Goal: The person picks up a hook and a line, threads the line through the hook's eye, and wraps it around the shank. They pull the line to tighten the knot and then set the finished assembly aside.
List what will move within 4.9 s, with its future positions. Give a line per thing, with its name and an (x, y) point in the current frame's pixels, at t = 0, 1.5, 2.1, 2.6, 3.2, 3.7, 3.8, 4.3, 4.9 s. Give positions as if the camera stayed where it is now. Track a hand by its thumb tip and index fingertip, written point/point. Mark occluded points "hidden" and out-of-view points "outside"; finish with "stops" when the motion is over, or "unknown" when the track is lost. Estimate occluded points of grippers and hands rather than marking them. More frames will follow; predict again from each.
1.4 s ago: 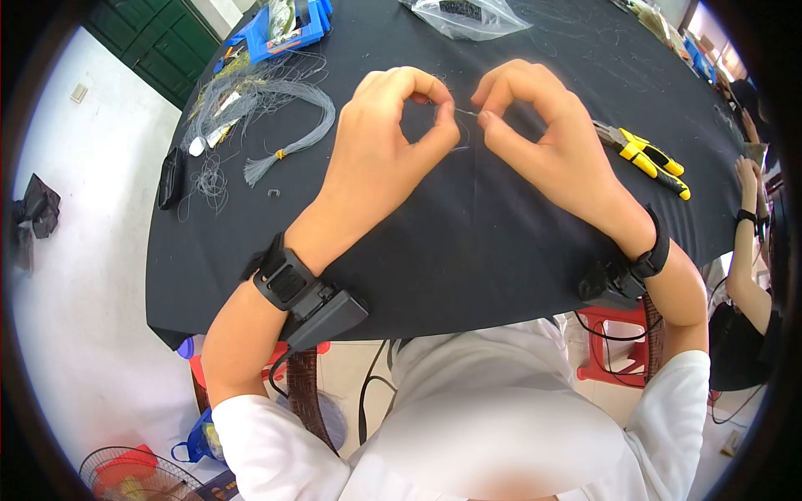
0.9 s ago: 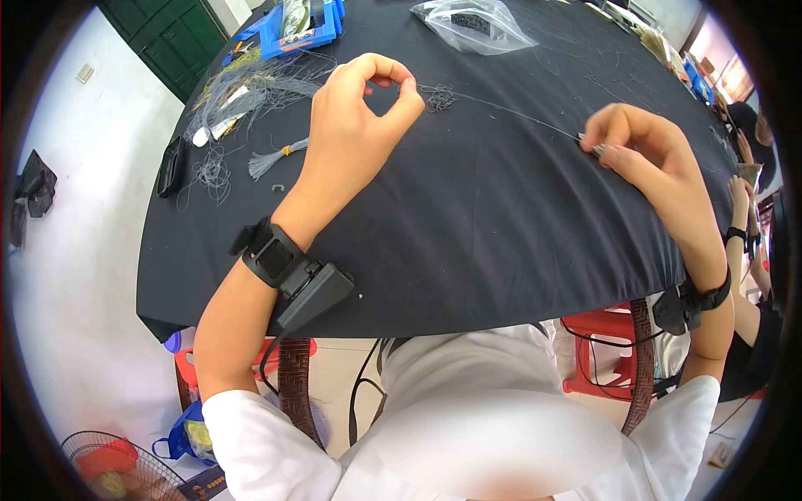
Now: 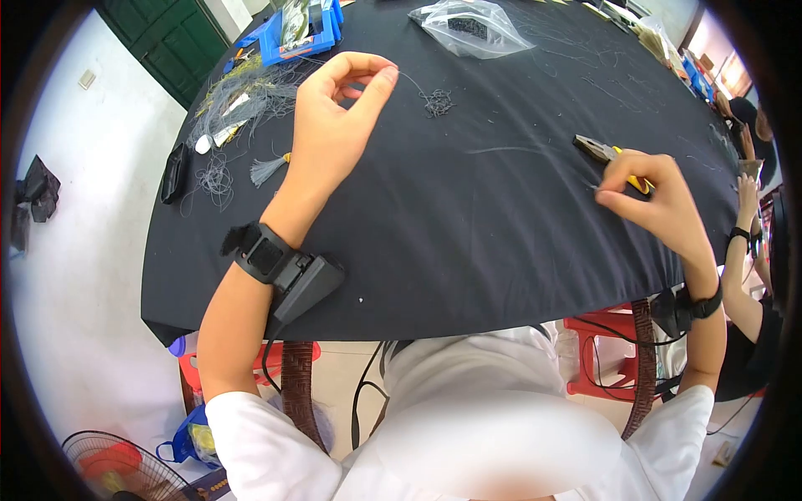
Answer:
thin gray fishing line with hook: (501, 149) (486, 122) (484, 122) (484, 127) stops
left hand: (391, 73)/(393, 71) (448, 112)/(453, 93) (448, 130)/(454, 115) (448, 135)/(460, 121) (447, 140)/(464, 123) (448, 135)/(464, 120) (446, 132)/(459, 116) (451, 133)/(462, 115) (453, 134)/(465, 117)
right hand: (606, 192)/(613, 197) (493, 127)/(489, 123) (498, 135)/(487, 121) (498, 135)/(490, 125) (499, 138)/(495, 132) (497, 136)/(489, 129) (501, 128)/(488, 120) stops

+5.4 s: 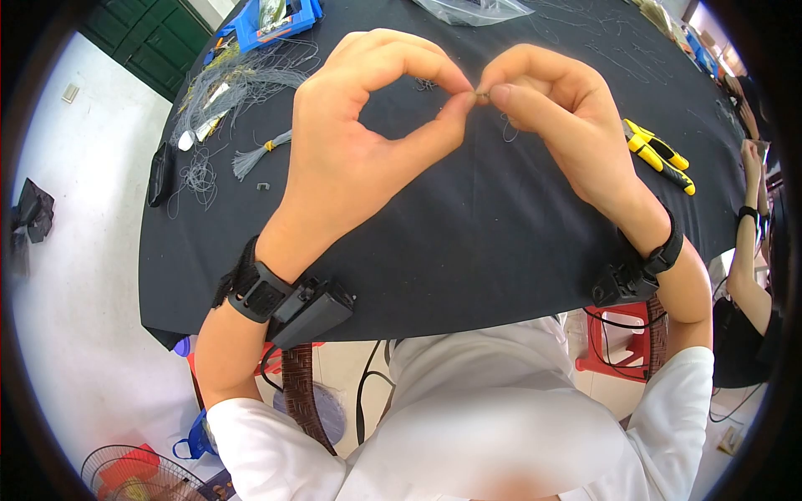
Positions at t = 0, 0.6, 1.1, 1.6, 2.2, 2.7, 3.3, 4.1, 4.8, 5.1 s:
thin gray fishing line with hook: (482, 95) (486, 100) (484, 95) (484, 94) (480, 92) (476, 94) (491, 43) hidden hidden hidden
left hand: (441, 104)/(450, 87) (441, 107)/(455, 88) (445, 103)/(452, 83) (447, 104)/(451, 85) (444, 103)/(448, 84) (445, 102)/(446, 87) (406, 72)/(412, 70) (427, 98)/(435, 94) (427, 105)/(422, 101) (429, 111)/(424, 108)
right hand: (500, 96)/(481, 94) (496, 100)/(482, 95) (496, 100)/(482, 97) (497, 106)/(489, 92) (499, 106)/(494, 90) (499, 104)/(491, 90) (585, 39)/(576, 35) unknown

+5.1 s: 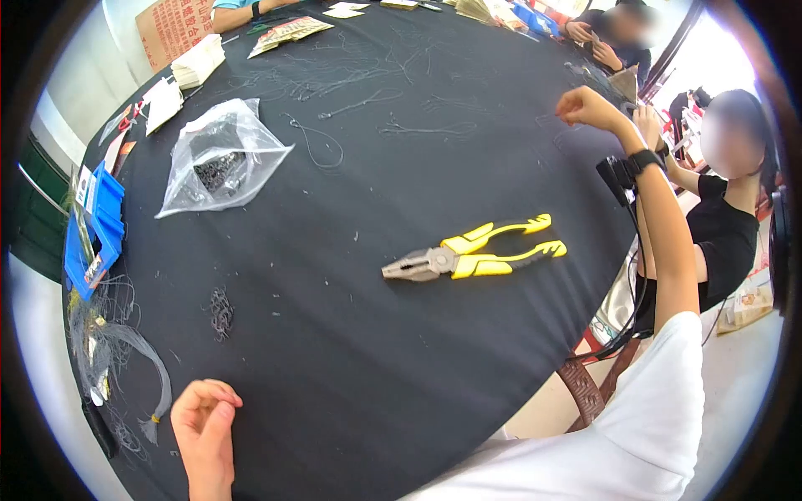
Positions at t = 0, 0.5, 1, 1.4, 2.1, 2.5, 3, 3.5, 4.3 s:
thin gray fishing line: hidden hidden hidden (262, 490) (265, 424) (268, 434) (267, 428) (255, 420) (255, 422)
left hand: (230, 405)/(226, 401) (237, 413)/(242, 402) (224, 421)/(228, 403) (152, 414)/(168, 379) (209, 413)/(224, 386) (220, 405)/(233, 392) (217, 402)/(225, 388) (212, 410)/(219, 383) (213, 414)/(221, 393)
right hand: (565, 112)/(557, 106) (557, 139)/(554, 133) (480, 64)/(475, 63) (142, 465)/(152, 452) (219, 404)/(216, 392) (225, 395)/(219, 379) (236, 389)/(227, 379) (234, 385)/(227, 373) (237, 387)/(233, 377)

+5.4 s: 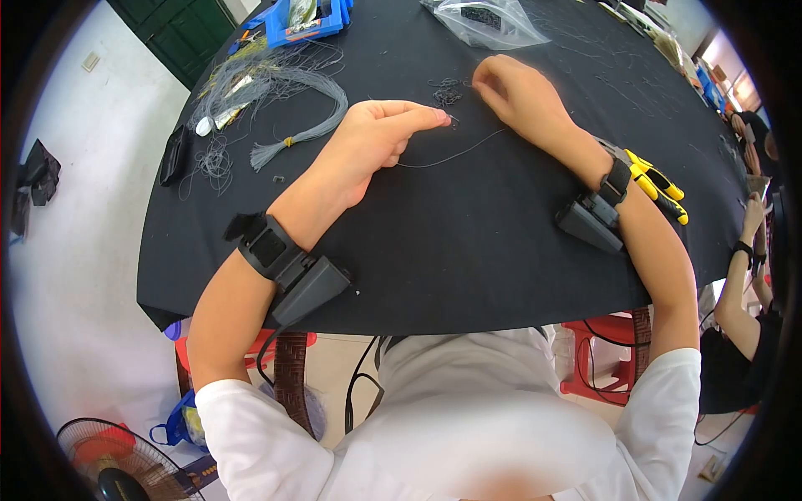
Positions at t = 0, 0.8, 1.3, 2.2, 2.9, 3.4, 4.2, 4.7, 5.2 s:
left hand: (439, 114)/(446, 126) (424, 101)/(435, 105) (432, 108)/(438, 112) stops
right hand: (480, 87)/(485, 80) (458, 105)/(449, 110) (456, 110)/(450, 117) (451, 121)/(453, 123) (453, 109)/(449, 113) (452, 119)/(450, 116) stops

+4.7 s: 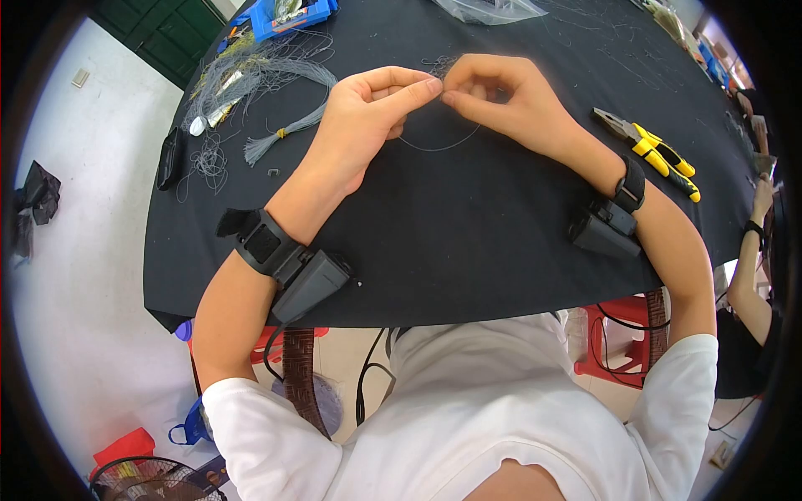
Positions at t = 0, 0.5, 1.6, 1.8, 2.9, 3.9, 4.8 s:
thin gray fishing line: (442, 148) (440, 142) (441, 142) (440, 143) (437, 141) (438, 137) (424, 148)
small black fishing hook: hidden hidden hidden hidden hidden (438, 80) (439, 55)
right hand: (451, 101)/(450, 97) (452, 100)/(448, 93) (453, 98)/(452, 95) (454, 99)/(452, 95) (450, 95)/(449, 92) (452, 88)/(446, 84) (427, 132)/(421, 116)

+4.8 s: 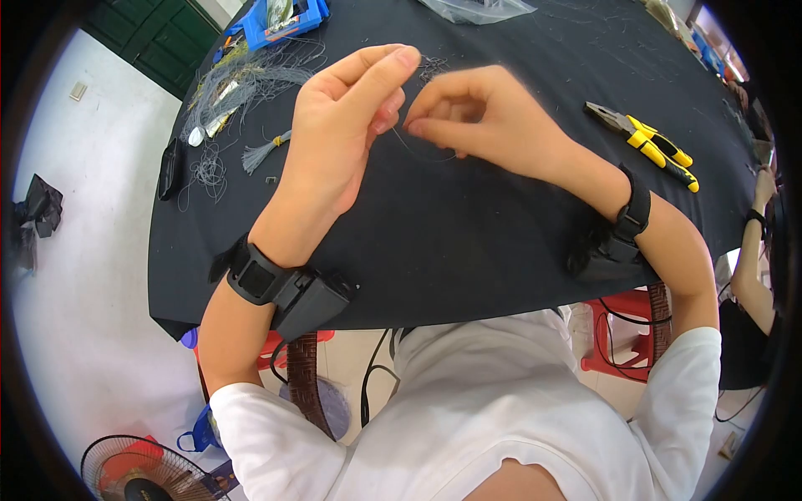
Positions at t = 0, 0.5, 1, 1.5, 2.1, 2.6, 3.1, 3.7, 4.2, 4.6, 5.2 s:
thin gray fishing line: (414, 152) (423, 79) (494, 79) (484, 154) (486, 170) (482, 149) (483, 138) stops
small black fishing hook: (422, 59) (413, 56) (474, 144) (453, 104) (446, 101) (456, 112) (455, 103) (450, 102) (456, 107) (457, 105) (450, 101)
left hand: (411, 57)/(423, 59) (396, 49)/(406, 53) (460, 126)/(463, 130) (438, 92)/(446, 87) (429, 90)/(434, 82) (438, 106)/(442, 94) (434, 99)/(439, 91) (435, 96)/(439, 83) (440, 101)/(444, 91) (436, 98)/(443, 89) (430, 95)/(437, 85)
right hand: (416, 135)/(411, 119) (465, 72)/(463, 70) (544, 31)/(522, 23) (512, 101)/(490, 84) (507, 119)/(480, 106) (475, 114)/(467, 113) (485, 98)/(480, 104) (487, 98)/(477, 101) (485, 96)/(478, 96) (486, 95)/(480, 101) (486, 102)/(475, 112)

